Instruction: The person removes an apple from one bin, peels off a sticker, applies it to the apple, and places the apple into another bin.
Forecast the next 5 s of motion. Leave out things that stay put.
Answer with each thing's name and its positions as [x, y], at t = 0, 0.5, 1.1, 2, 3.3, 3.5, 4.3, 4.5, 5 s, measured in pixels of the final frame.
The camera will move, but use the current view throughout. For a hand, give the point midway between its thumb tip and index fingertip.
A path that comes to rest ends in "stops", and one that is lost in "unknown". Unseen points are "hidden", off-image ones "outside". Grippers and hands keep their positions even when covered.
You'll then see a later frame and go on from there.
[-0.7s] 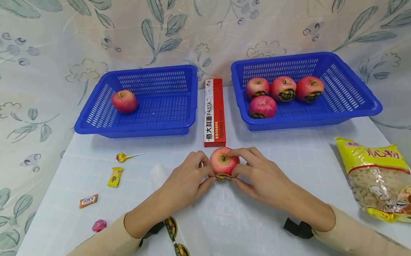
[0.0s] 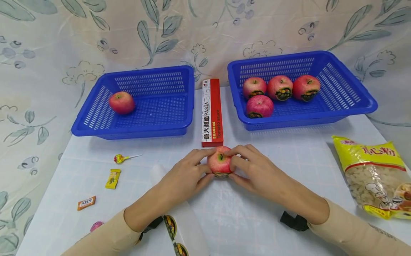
red apple: [220, 161] [222, 161] [234, 162] [289, 112] [293, 109] stops
black and yellow fruit sticker: [221, 175] [220, 176] [233, 176] [285, 128] hidden hidden hidden hidden hidden
left hand: [213, 176] [213, 175] [224, 150] [241, 130] [244, 126] [236, 126] [118, 120] [100, 120] [83, 123]
right hand: [234, 175] [225, 162] [236, 164] [296, 112] [298, 106] [299, 99] [215, 83] [192, 83] [140, 90]

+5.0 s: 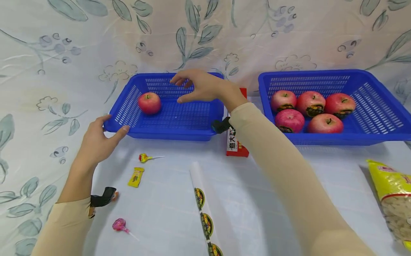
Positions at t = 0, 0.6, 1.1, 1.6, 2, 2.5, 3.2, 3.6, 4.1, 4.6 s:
red apple: [149, 103] [149, 103] [149, 103] [148, 106] [152, 109] [155, 102] [228, 155] [251, 170] [253, 174] [254, 174]
left hand: [116, 120] [117, 121] [116, 120] [118, 121] [118, 121] [118, 121] [115, 125] [135, 132] [195, 165] [193, 174]
right hand: [175, 93] [143, 92] [144, 99] [144, 107] [144, 107] [149, 105] [223, 157] [246, 173] stops

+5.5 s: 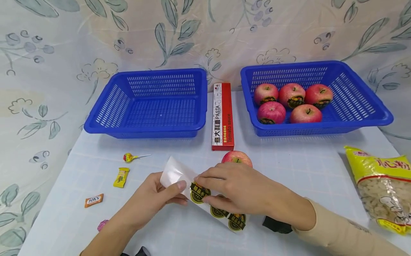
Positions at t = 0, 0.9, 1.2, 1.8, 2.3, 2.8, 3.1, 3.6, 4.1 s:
black and yellow fruit sticker: [199, 192] [206, 189] [207, 189] [211, 188] [209, 189] [223, 178] [216, 178] [227, 176] [233, 177]
white sticker backing sheet: [200, 193] [199, 192] [199, 192] [199, 188] [195, 184] [193, 205] stops
left hand: [188, 182] [199, 189] [201, 189] [201, 188] [181, 184] [157, 183] [210, 193] [222, 182] [229, 180]
right hand: [201, 194] [202, 197] [203, 198] [211, 193] [220, 186] [236, 179] [229, 188] [233, 178] [244, 182]

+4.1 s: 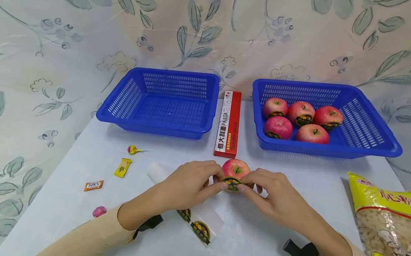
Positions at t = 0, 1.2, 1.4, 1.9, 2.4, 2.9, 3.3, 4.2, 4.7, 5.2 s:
red apple: [236, 174] [236, 174] [238, 174] [239, 174] [238, 175] [238, 175] [244, 171] [329, 123] [350, 123] hidden
black and yellow fruit sticker: [231, 184] [234, 188] [235, 188] [235, 187] [235, 187] [235, 188] [239, 186] [327, 138] [347, 135] hidden
left hand: [226, 187] [225, 189] [225, 187] [226, 186] [233, 179] [233, 178] [225, 167] [255, 137] [260, 135] unknown
right hand: [241, 191] [244, 198] [244, 198] [248, 195] [242, 178] [237, 177] [242, 173] [334, 126] [355, 124] unknown

